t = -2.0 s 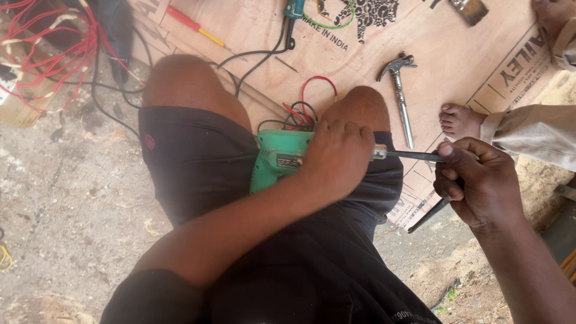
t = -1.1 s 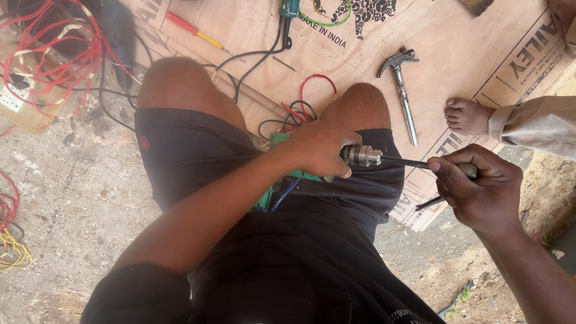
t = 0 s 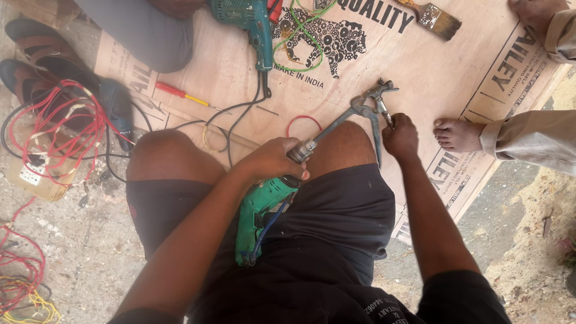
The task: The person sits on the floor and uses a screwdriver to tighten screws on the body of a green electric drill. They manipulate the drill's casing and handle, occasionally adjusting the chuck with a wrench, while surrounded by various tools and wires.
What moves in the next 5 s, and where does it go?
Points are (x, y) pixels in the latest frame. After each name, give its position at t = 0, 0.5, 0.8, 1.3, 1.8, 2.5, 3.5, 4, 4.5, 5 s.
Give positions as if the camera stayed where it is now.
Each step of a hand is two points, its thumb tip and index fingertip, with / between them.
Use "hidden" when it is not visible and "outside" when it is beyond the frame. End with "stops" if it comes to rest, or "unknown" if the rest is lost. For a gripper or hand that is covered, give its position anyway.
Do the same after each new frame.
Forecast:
green electric drill: (268, 198) (271, 189) (270, 196) (272, 214) (265, 230) (269, 254) (257, 281) (256, 308) (243, 291) (246, 286)
metal pincers: (358, 110) (354, 97) (352, 98) (341, 87) (281, 68) (264, 76) (255, 83) (246, 110) (222, 95) (260, 91)
claw hammer: (383, 108) (429, 123) (463, 147) (552, 209) (497, 110) (470, 123) (414, 123) (393, 123) (370, 94) (330, 127)
left hand: (306, 176)/(303, 162) (306, 162)/(305, 155) (302, 164)/(302, 161) (299, 178)/(303, 170) (282, 182)/(286, 171) (276, 206)/(283, 181) (273, 239)/(275, 203) (271, 257)/(282, 229) (237, 217)/(271, 214) (261, 205)/(288, 210)
right hand: (388, 125)/(393, 119) (433, 150)/(432, 147) (403, 150)/(408, 143) (511, 172)/(516, 148) (465, 140)/(447, 143) (429, 148)/(419, 163) (407, 237)/(394, 225) (378, 161)/(366, 166) (373, 109)/(385, 106) (300, 113)/(302, 55)

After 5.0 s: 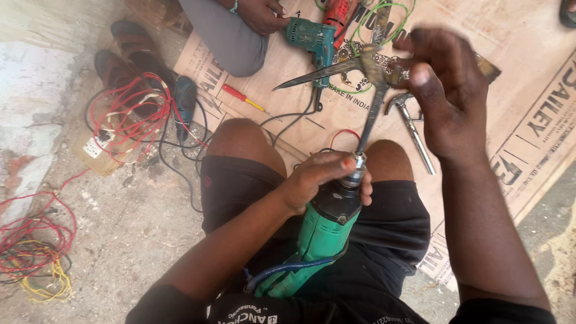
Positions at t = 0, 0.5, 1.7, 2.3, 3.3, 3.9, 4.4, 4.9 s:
green electric drill: (322, 236) (301, 239) (291, 221) stops
metal pincers: (371, 70) (402, 138) (437, 217) (443, 233) (448, 263) (439, 257) (446, 263) (438, 263)
left hand: (351, 163)/(366, 178) (352, 210)/(349, 184) (351, 235)/(343, 209) (345, 240)/(345, 206) (343, 230)/(345, 209) (343, 228)/(345, 206) (348, 239)/(357, 213) (348, 229)/(347, 207)
right hand: (421, 76)/(422, 40) (379, 125)/(410, 134) (434, 217)/(434, 202) (439, 234)/(432, 230) (438, 266)/(434, 252) (445, 256)/(428, 251) (448, 266)/(433, 256) (445, 270)/(434, 254)

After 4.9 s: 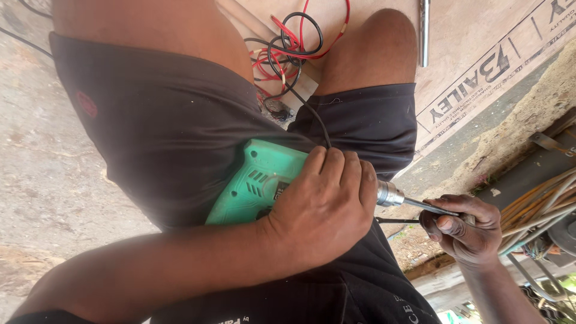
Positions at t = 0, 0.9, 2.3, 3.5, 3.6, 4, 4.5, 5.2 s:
green electric drill: (265, 182) (259, 181) (276, 156) (285, 171) (283, 174) (280, 172) (295, 170) (300, 163)
metal pincers: (445, 214) (451, 227) (439, 206) (445, 230) (443, 235) (436, 236) (452, 213) (457, 204)
left hand: (357, 195)/(357, 160) (346, 211)/(364, 170) (356, 191)/(369, 168) (367, 209)/(376, 185) (366, 214)/(374, 189) (358, 221)/(369, 200) (380, 194)/(398, 172) (388, 197)/(399, 164)
right hand: (452, 222)/(443, 204) (449, 236)/(445, 212) (433, 204)/(417, 195) (431, 238)/(431, 220) (426, 239)/(433, 222) (417, 244)/(421, 229) (448, 215)/(433, 200) (446, 204)/(431, 194)

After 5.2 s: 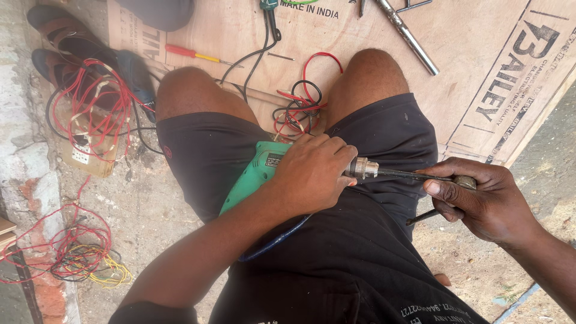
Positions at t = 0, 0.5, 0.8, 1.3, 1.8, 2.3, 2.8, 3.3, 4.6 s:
green electric drill: (266, 169) (265, 169) (267, 169) (267, 169) (267, 169) (271, 170) (312, 199) (312, 223) (339, 192)
metal pincers: (448, 182) (447, 180) (449, 181) (448, 181) (445, 183) (511, 180) (450, 75) (416, 46) (416, 67)
left hand: (354, 185)/(353, 155) (353, 183)/(354, 153) (363, 186)/(358, 165) (361, 196)/(357, 147) (367, 189)/(356, 166) (357, 187)/(356, 164) (331, 219)/(344, 191) (339, 252)/(345, 223) (353, 214)/(372, 154)
right hand: (433, 184)/(420, 179) (436, 184)/(423, 175) (433, 186)/(421, 177) (432, 184)/(420, 178) (430, 187)/(419, 182) (470, 183)/(467, 175) (415, 85)/(417, 74) (410, 79)/(408, 64) (338, 212)/(340, 174)

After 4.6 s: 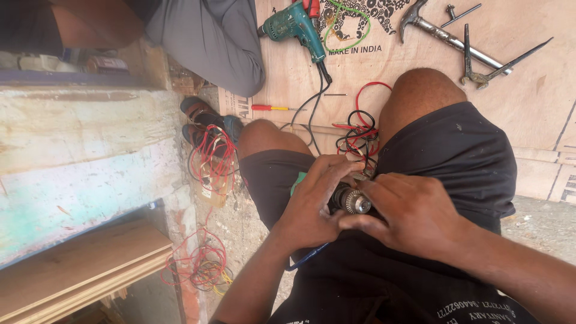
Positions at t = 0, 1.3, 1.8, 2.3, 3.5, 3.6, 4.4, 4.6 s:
green electric drill: (340, 196) (297, 202) (291, 207) (286, 201) hidden hidden (348, 223) (348, 223)
red and yellow screwdriver: (273, 108) (273, 108) (273, 108) (260, 107) (367, 159) (368, 158) (355, 158) (358, 154)
left hand: (363, 218)/(359, 163) (319, 203)/(311, 175) (303, 199)/(299, 180) (278, 193)/(295, 183) (359, 182)/(375, 179) (358, 180)/(373, 175) (319, 169)/(318, 162) (319, 167)/(318, 160)
right hand: (353, 217)/(350, 184) (493, 30)/(494, 31) (330, 75)/(332, 74) (270, 109)/(262, 101) (387, 111)/(368, 145) (365, 127)/(366, 150) (440, 101)/(403, 126) (438, 112)/(403, 133)

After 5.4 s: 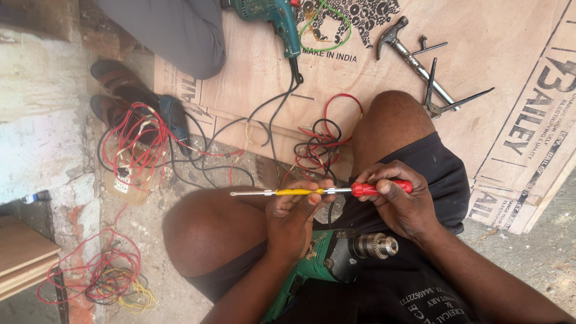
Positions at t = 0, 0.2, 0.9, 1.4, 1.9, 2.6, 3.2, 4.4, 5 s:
green electric drill: (328, 256) (328, 256) (328, 256) (328, 256) (328, 256) (325, 252) (335, 286) (363, 243) hidden
red and yellow screwdriver: (337, 190) (328, 194) (326, 198) (328, 198) (327, 200) (491, 200) outside (487, 302) outside
left hand: (316, 196)/(316, 186) (320, 198)/(320, 190) (311, 192)/(316, 190) (317, 194)/(324, 191) (318, 194)/(326, 192) (353, 245)/(360, 210) outside/(375, 297) (397, 285)/(381, 250) (419, 193)/(397, 172)
right hand: (381, 184)/(372, 181) (370, 188)/(352, 190) (358, 211)/(349, 194) (363, 214)/(352, 207) (359, 217)/(351, 204) (534, 241)/(534, 212) outside outside outside

